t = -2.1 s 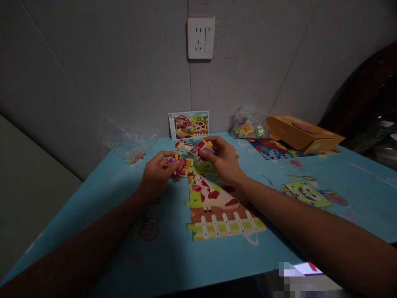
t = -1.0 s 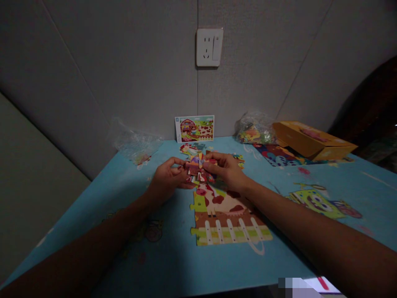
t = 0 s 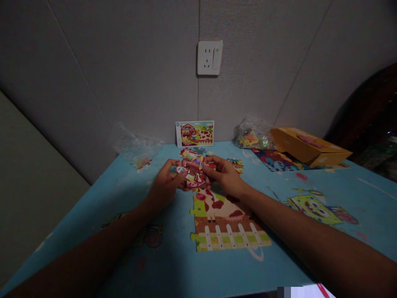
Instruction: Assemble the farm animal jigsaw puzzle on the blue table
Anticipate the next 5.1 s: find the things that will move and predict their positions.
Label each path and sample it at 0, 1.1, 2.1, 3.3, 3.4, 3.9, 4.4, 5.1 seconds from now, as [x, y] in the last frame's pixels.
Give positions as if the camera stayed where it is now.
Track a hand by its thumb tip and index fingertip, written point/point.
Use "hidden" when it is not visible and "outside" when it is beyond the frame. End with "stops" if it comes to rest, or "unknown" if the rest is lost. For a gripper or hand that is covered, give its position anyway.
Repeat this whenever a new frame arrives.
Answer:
red barn puzzle piece with purple and yellow: [198, 169] [216, 162] [215, 163] [212, 164] [212, 164] [211, 166] [213, 166] [216, 168]
left hand: [190, 172]/[182, 168] [177, 166]/[175, 162] [191, 156]/[190, 151] [195, 159]/[187, 150] [193, 158]/[187, 150] [191, 157]/[186, 147] [209, 163]/[214, 145] [199, 162]/[194, 157]
right hand: [201, 168]/[201, 166] [216, 161]/[215, 158] [214, 161]/[214, 163] [215, 161]/[214, 163] [215, 161]/[215, 163] [214, 162]/[214, 162] [214, 158]/[211, 154] [220, 157]/[217, 156]

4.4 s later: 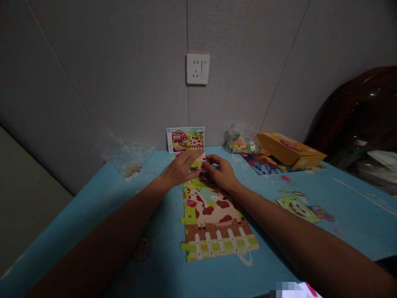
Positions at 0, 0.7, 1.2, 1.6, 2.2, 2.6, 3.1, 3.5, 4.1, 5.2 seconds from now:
green and cream puzzle piece: [200, 159] [203, 159] [203, 159] [207, 159] [205, 161] [205, 163] [213, 167] [208, 178] [208, 182] hidden
red and white patterned puzzle piece: hidden [182, 160] [192, 154] [181, 158] hidden hidden hidden hidden hidden hidden
left hand: [200, 169]/[204, 152] [191, 168]/[186, 163] [198, 153]/[192, 153] [184, 161]/[176, 159] [191, 155]/[190, 150] [202, 160]/[204, 159] [186, 161]/[189, 159] [181, 163]/[180, 158] [191, 159]/[189, 153] [181, 182]/[181, 167]
right hand: [204, 164]/[202, 159] [210, 162]/[208, 162] [207, 163]/[207, 163] [213, 161]/[213, 164] [210, 162]/[210, 166] [206, 163]/[207, 166] [214, 161]/[215, 167] [208, 165]/[211, 169] [215, 164]/[215, 163] [189, 177]/[191, 176]

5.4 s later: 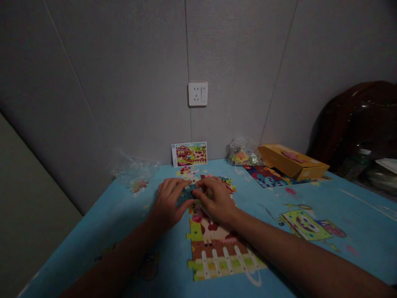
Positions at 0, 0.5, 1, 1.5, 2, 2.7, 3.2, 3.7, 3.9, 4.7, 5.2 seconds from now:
brown and green puzzle piece: [189, 192] [190, 190] [189, 195] [191, 190] [191, 190] [189, 189] [183, 206] [184, 216] stops
left hand: [191, 198]/[192, 183] [192, 196]/[194, 203] [190, 196]/[192, 196] [188, 198]/[187, 180] [187, 196]/[186, 186] [182, 192]/[182, 184] [175, 197]/[186, 201] [183, 224]/[192, 216] [183, 225]/[192, 216] [184, 228]/[188, 219] [184, 227]/[188, 215]
right hand: [194, 190]/[196, 191] [193, 201]/[197, 201] [196, 195]/[190, 181] [199, 188]/[197, 184] [199, 188]/[196, 184] [195, 195]/[197, 198] [202, 207]/[195, 186] [206, 207]/[196, 188] stops

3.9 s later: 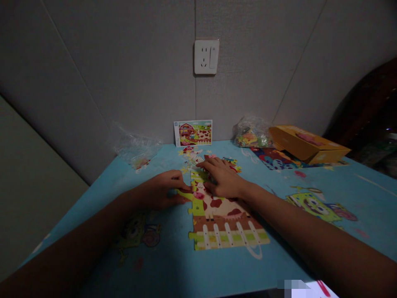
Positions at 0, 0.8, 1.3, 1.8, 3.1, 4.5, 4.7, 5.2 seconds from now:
brown and green puzzle piece: [185, 194] [183, 194] [183, 194] [182, 193] [221, 205] stops
pink pig puzzle piece: hidden hidden hidden hidden hidden [223, 158] [218, 152] [208, 154]
left hand: [185, 200]/[193, 193] [186, 203]/[189, 196] [185, 203]/[190, 192] [187, 203]/[185, 191] [197, 217]/[208, 199] [189, 196]/[200, 195] [174, 173]/[177, 180] [175, 165]/[176, 161]
right hand: [208, 185]/[198, 167] [207, 185]/[198, 168] [207, 185]/[198, 168] [207, 185]/[198, 168] [224, 159]/[224, 155] [220, 156]/[224, 160] [223, 147]/[223, 155] [206, 157]/[211, 163]

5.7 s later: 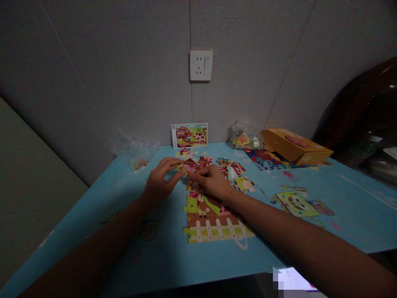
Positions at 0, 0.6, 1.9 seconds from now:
left hand: [183, 171]/[184, 163] [190, 180]/[190, 162] [188, 179]/[185, 162]
right hand: [188, 174]/[198, 186] [196, 164]/[204, 175] [196, 181]/[206, 183]

